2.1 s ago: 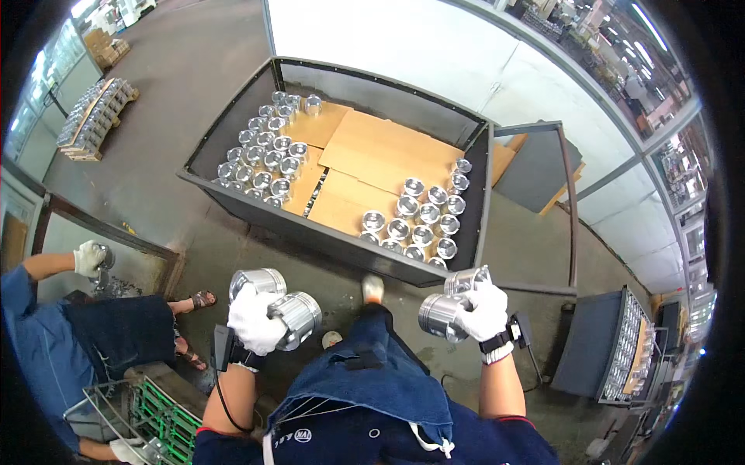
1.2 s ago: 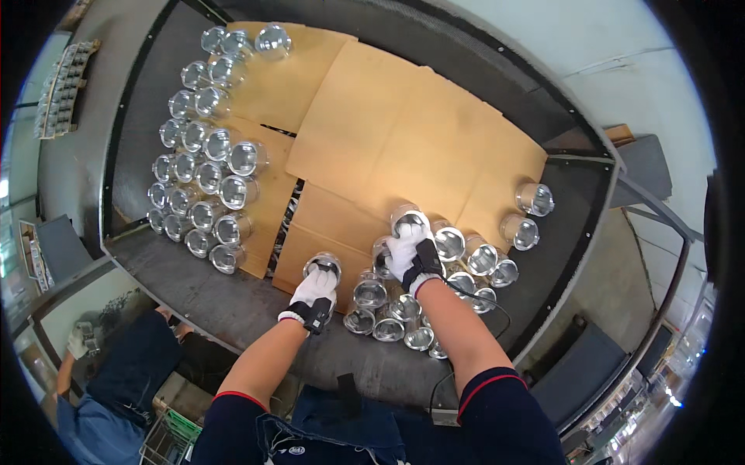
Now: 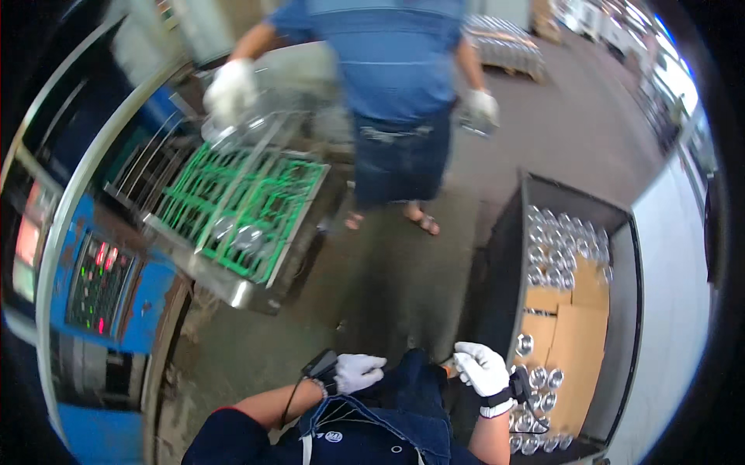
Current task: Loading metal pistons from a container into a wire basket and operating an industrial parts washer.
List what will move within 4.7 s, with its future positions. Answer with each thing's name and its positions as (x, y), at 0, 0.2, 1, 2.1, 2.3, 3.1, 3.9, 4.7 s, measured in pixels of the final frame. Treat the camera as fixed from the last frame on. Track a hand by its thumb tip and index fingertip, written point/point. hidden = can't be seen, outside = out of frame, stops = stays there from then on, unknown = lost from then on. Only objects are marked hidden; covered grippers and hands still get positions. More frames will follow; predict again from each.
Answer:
shiny metal piston: (248, 241) (248, 241) (249, 241) (220, 349) (272, 441) (352, 440) (540, 403) (537, 371)
shiny metal piston: (223, 229) (223, 229) (223, 229) (246, 241) (209, 202) (325, 406) (524, 391) hidden
left hand: (381, 376)/(383, 367) (264, 388)/(260, 376) (154, 300)/(145, 289) (238, 249)/(246, 244) (211, 204)/(220, 206) (315, 406)/(325, 407) (418, 343)/(430, 337) (335, 407)/(329, 406)
right hand: (460, 358)/(458, 350) (318, 353)/(323, 336) (253, 257)/(258, 253) (198, 344)/(206, 337) (266, 441)/(269, 438) (345, 430)/(350, 428) (527, 387)/(531, 391) (541, 355)/(549, 354)

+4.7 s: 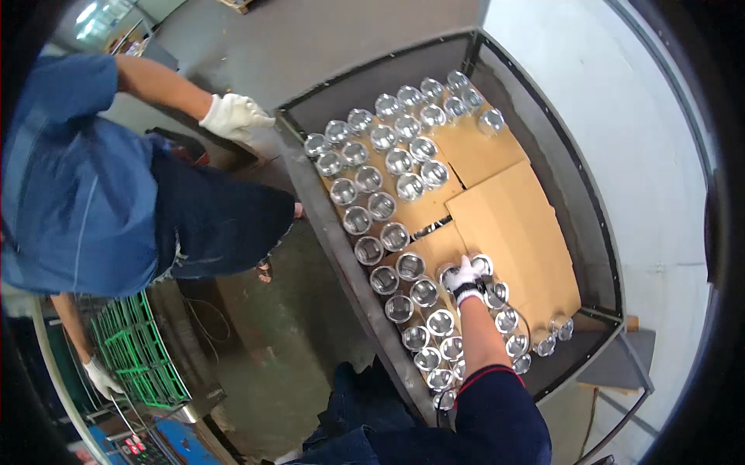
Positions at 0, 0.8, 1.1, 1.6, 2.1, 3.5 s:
right hand: (452, 269)/(464, 258) (273, 457)/(264, 446) outside/(246, 459) outside/(219, 464) outside outside

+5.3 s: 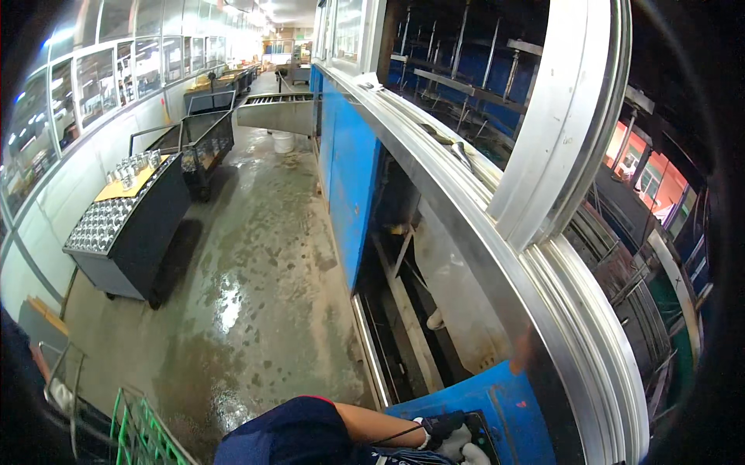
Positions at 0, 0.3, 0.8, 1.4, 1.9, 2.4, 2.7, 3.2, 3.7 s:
left hand: (456, 455)/(447, 448) (452, 454)/(443, 447) (453, 453)/(441, 449) (438, 439)/(439, 438) (435, 445)/(435, 443) (434, 447)/(435, 445) (432, 450)/(434, 447) (463, 444)/(460, 442) (463, 443)/(456, 446)
right hand: outside/(470, 452) outside/(468, 452) outside/(466, 451) outside/(459, 452) outside/(457, 454) (452, 463)/(459, 451) (455, 455)/(464, 445) (458, 444)/(467, 438) (456, 448)/(467, 440)

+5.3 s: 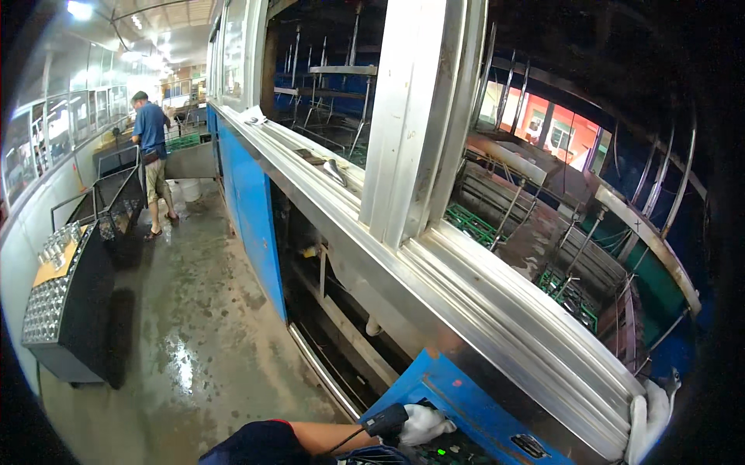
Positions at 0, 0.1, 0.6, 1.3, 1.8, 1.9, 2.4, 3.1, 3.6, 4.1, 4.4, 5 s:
left hand: (447, 432)/(451, 425) (446, 435)/(450, 426) (439, 417)/(450, 419) (439, 424)/(447, 423) (432, 419)/(444, 421) (432, 415)/(443, 420) (439, 433)/(445, 430) (438, 431)/(443, 431) (440, 429)/(447, 426) (438, 430)/(445, 428) (440, 430)/(445, 430) (426, 429)/(424, 431)

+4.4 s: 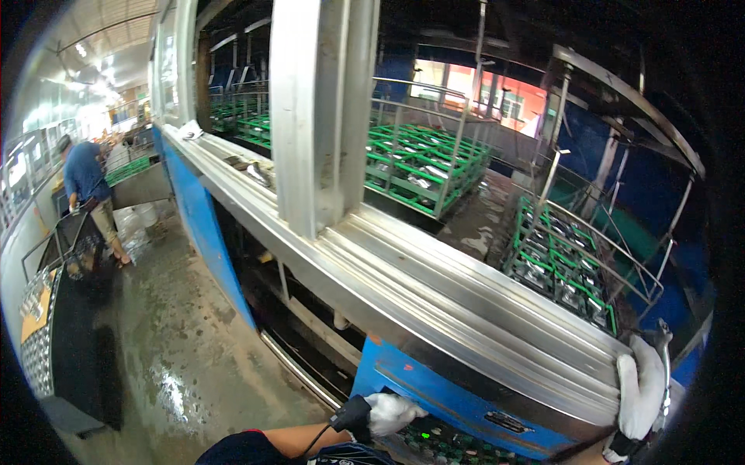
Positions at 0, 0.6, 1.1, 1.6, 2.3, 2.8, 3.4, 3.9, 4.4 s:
left hand: (417, 412)/(423, 412) (407, 413)/(406, 415) (413, 410)/(418, 414) (418, 412)/(419, 423) (418, 407)/(422, 417) (421, 404)/(425, 426) stops

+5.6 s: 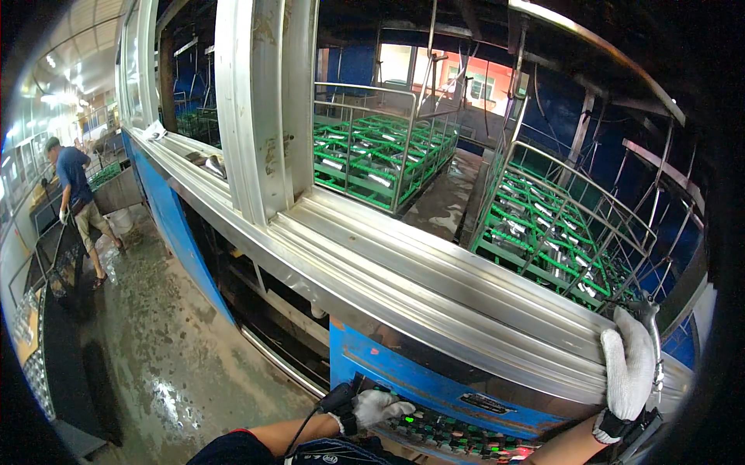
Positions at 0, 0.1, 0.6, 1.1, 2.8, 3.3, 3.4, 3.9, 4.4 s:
left hand: (405, 408)/(407, 405) (407, 408)/(408, 405) (402, 408)/(409, 405) (403, 410)/(411, 407) (418, 401)/(406, 415) (415, 394)/(396, 407) (410, 396)/(397, 406) stops

